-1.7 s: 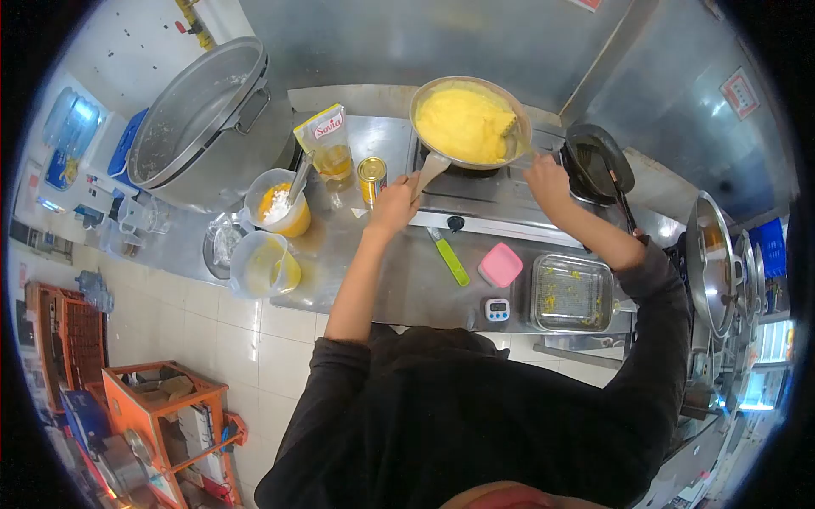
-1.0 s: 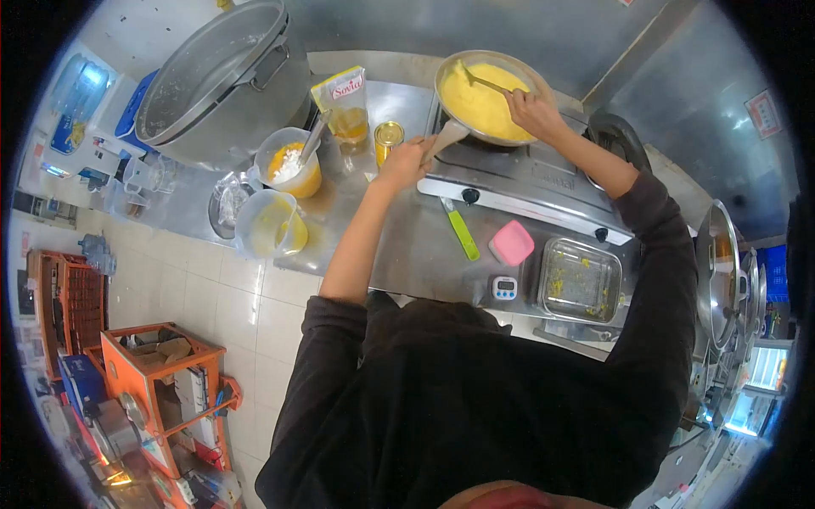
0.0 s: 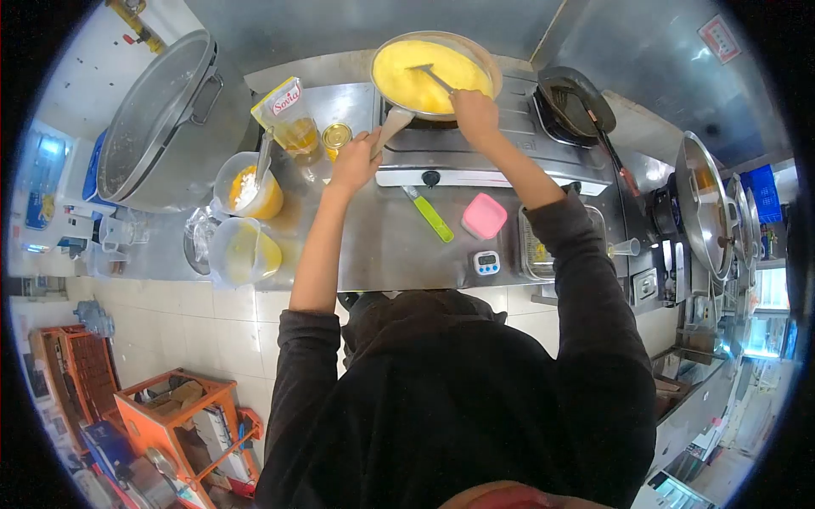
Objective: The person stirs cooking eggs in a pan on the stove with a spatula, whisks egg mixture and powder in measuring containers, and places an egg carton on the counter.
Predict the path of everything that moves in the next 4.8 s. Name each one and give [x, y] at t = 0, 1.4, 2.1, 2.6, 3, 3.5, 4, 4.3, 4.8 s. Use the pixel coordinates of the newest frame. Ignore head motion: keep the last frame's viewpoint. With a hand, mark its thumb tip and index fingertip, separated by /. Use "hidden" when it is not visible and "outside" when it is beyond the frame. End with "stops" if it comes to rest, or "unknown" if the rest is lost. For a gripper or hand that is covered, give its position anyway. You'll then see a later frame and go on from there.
slotted metal spatula: [434, 76] [430, 93] [436, 94] [431, 62] [469, 104] [490, 94] [431, 86] [479, 105] [514, 110]
right hand: [451, 99]/[460, 103] [459, 103]/[474, 105] [488, 102]/[504, 118] [445, 88]/[454, 92] [499, 124]/[505, 123] [510, 102]/[516, 101] [457, 100]/[466, 103] [518, 111]/[528, 115] [565, 146]/[561, 129]

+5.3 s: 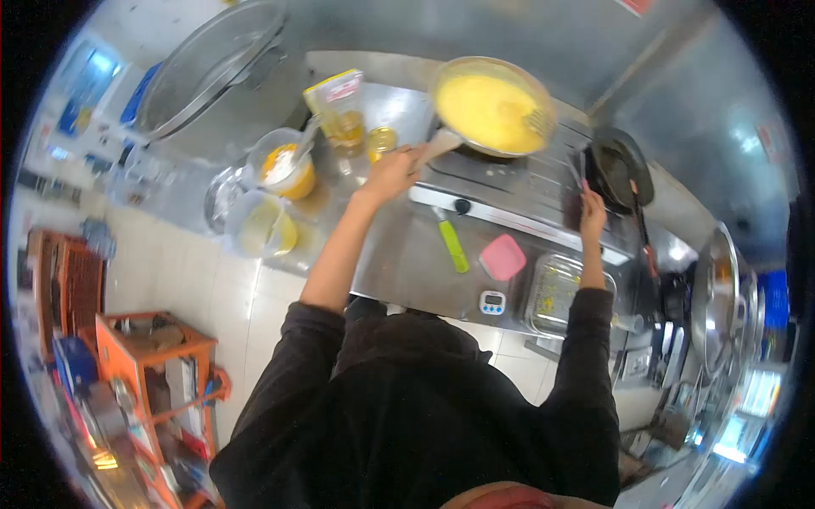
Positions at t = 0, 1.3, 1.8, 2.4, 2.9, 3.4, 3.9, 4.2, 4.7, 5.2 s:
slotted metal spatula: [563, 150] [531, 123] stops
plastic jug with egg residue: [262, 227] [184, 210] [211, 197] stops
plastic jug of yolks and powder: [283, 165] [283, 165] [283, 165] [281, 173] [279, 194] [281, 199] [285, 203] stops
metal whisk: [303, 145] [303, 145] [303, 145] [302, 161] [291, 177] [289, 187] [283, 198] [286, 197] [281, 203] [276, 205]
left hand: [416, 175]/[425, 144] [160, 220]/[167, 227] [173, 196]/[175, 197] [263, 207]/[260, 196] [265, 227]/[259, 217] [265, 231]/[259, 217] [265, 236]/[261, 221] stops
right hand: [584, 196]/[584, 186] [304, 204]/[305, 199] [305, 143]/[330, 131] [299, 122]/[297, 136] [282, 133]/[283, 143] [279, 151]/[284, 156] [278, 170]/[270, 183] [277, 184]/[270, 203] [272, 187]/[265, 197] [262, 194]/[259, 203]

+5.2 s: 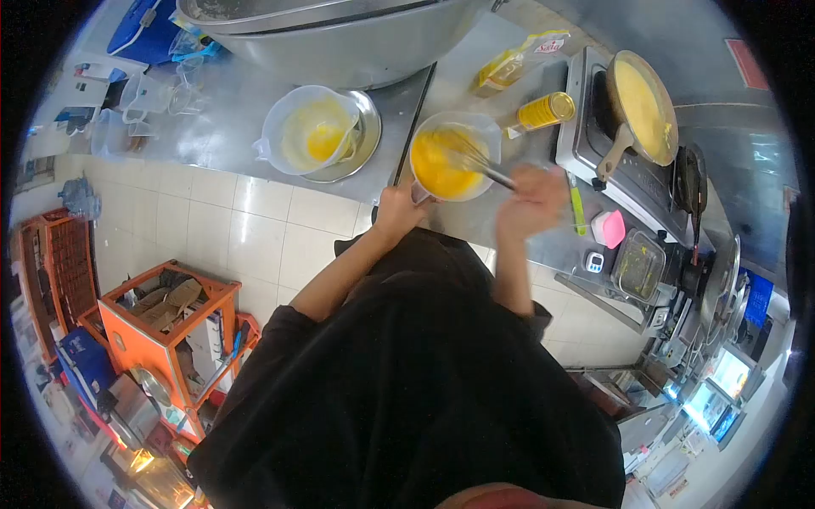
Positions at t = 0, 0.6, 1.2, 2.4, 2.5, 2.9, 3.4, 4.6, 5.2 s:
plastic jug of yolks and powder: [455, 157] [454, 153] [451, 152] [404, 163] [394, 179] [383, 177] [384, 171] [378, 170] [376, 163]
metal whisk: [488, 171] [471, 182] [489, 176] [435, 174] [432, 171] [413, 158] [424, 169] [407, 182] [405, 169]
left hand: [433, 200]/[417, 179] [434, 196]/[417, 173] [433, 194]/[417, 171] [384, 203]/[374, 184] [372, 213]/[363, 196] [359, 217]/[351, 200] [359, 214]/[351, 195] stops
right hand: [518, 172]/[513, 182] [521, 176]/[509, 185] [518, 168]/[508, 168] [469, 147]/[459, 157] [455, 139]/[449, 144] [443, 130]/[435, 126] [459, 144]/[448, 149] [424, 153]/[414, 176] [468, 150]/[451, 162]

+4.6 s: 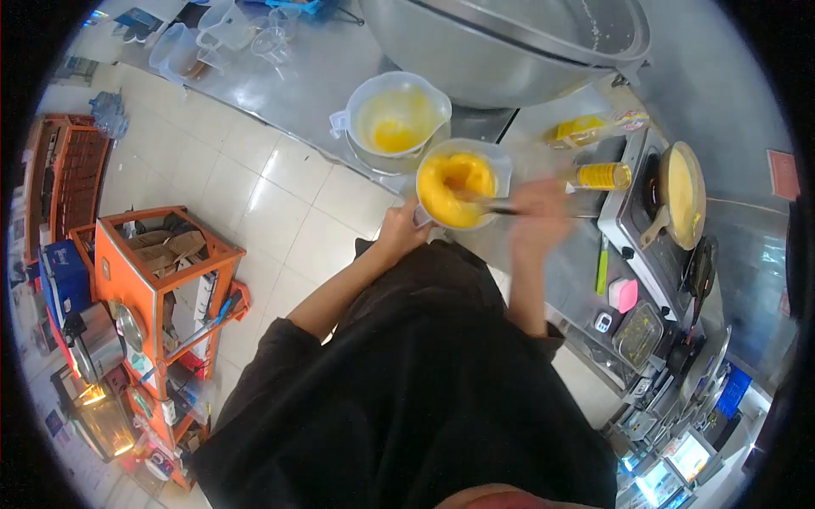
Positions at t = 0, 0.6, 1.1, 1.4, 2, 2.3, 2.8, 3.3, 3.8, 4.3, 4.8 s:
metal whisk: [497, 205] [501, 193] [495, 197] [479, 204] [513, 205] [501, 185] [508, 186] [514, 183] [510, 185] [531, 193] [583, 220]
right hand: [533, 185]/[517, 203] [571, 197]/[557, 202] [538, 204]/[521, 208] [539, 199]/[520, 207] [560, 188]/[535, 209] [549, 202]/[522, 214] [567, 190]/[549, 202] [567, 182]/[553, 202] [571, 190]/[547, 202] [568, 192]/[557, 187] [698, 218]/[673, 269]

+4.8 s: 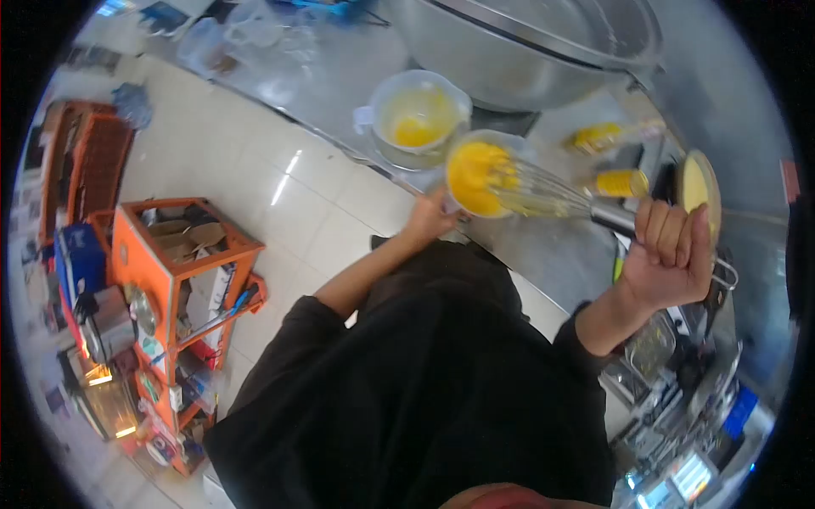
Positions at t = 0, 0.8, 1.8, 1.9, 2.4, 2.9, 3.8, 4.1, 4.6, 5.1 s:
metal whisk: [596, 211] [520, 150] [521, 143] stops
cardboard tray with two eggs: hidden hidden [496, 242] [496, 242] [503, 229] [509, 234] [488, 353] [538, 362] [570, 257] [551, 257]
left hand: [464, 211]/[457, 187] [464, 207]/[452, 180] [458, 353]/[454, 354] [469, 299]/[464, 298] [486, 216]/[482, 209] [488, 215]/[488, 216] [436, 367]/[433, 339] [474, 368]/[476, 337] [511, 223]/[514, 225] [435, 337]/[434, 312]
right hand: [704, 208]/[682, 258] [533, 125]/[533, 129] [523, 306]/[522, 307] [524, 284]/[523, 285] [527, 242]/[527, 236] [536, 245]/[535, 238] [519, 366]/[519, 350] [568, 381]/[569, 359] [605, 290]/[595, 274] [510, 348]/[509, 335]

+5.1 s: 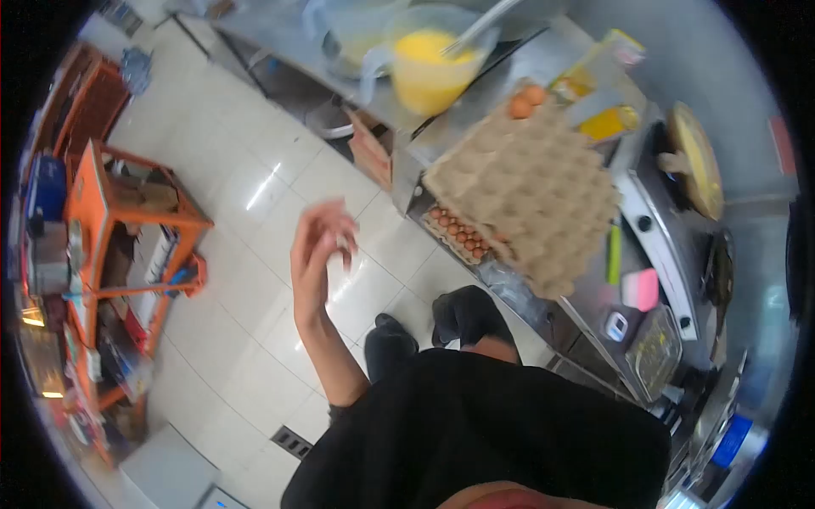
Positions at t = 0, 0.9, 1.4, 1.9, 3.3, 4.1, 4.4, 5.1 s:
small steel bowl: hidden [498, 182] [499, 183] [545, 189] [598, 275] [610, 277] stops
left hand: [330, 232]/[341, 205] [342, 286]/[340, 289] [337, 285]/[333, 290] [345, 271]/[340, 277] unknown
right hand: [472, 343]/[471, 328] [495, 195]/[500, 195] [505, 197]/[509, 197] [542, 203]/[543, 198] [598, 300]/[596, 297] [429, 316]/[429, 318] [412, 368]/[409, 362] [540, 406]/[527, 391]

